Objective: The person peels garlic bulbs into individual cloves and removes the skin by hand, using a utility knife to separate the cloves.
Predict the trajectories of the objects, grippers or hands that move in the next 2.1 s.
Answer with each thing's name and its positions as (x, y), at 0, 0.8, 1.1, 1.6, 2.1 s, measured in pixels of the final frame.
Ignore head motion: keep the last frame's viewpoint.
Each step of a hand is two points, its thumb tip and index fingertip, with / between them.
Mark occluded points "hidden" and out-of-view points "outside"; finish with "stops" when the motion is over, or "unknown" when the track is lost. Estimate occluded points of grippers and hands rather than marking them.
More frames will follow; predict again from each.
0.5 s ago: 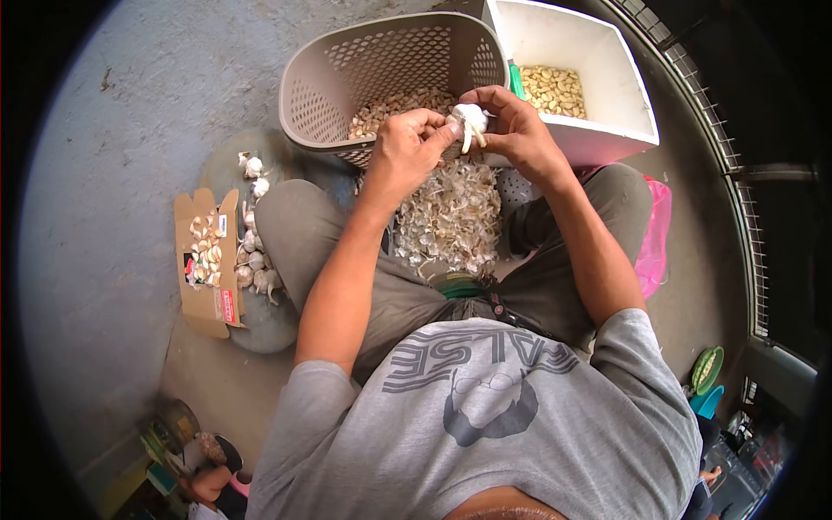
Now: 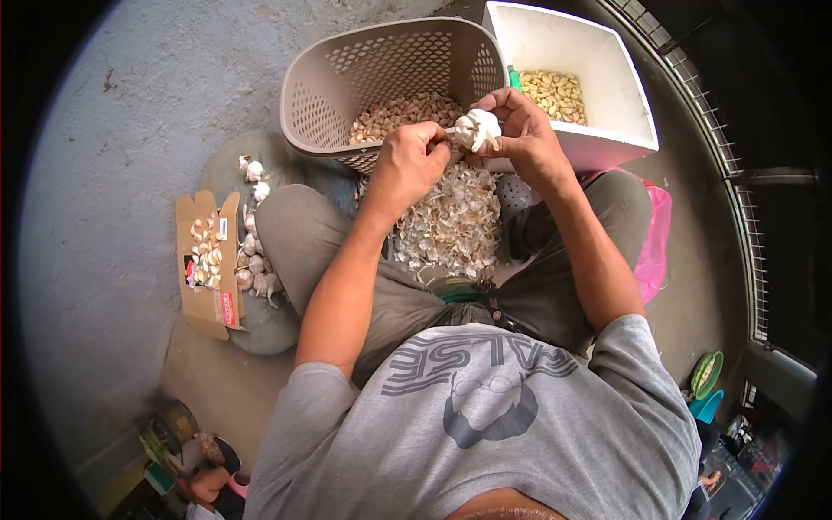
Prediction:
white garlic bulb: (477, 130) (468, 136) (473, 128) (468, 138) (464, 144)
left hand: (448, 141)/(449, 144) (441, 131)/(442, 138) (441, 141)/(438, 136) (455, 137)/(456, 126) (455, 135)/(456, 131)
right hand: (477, 141)/(481, 108) (459, 160)/(462, 120) (467, 147)/(468, 106) (456, 154)/(461, 133) (462, 151)/(457, 144)

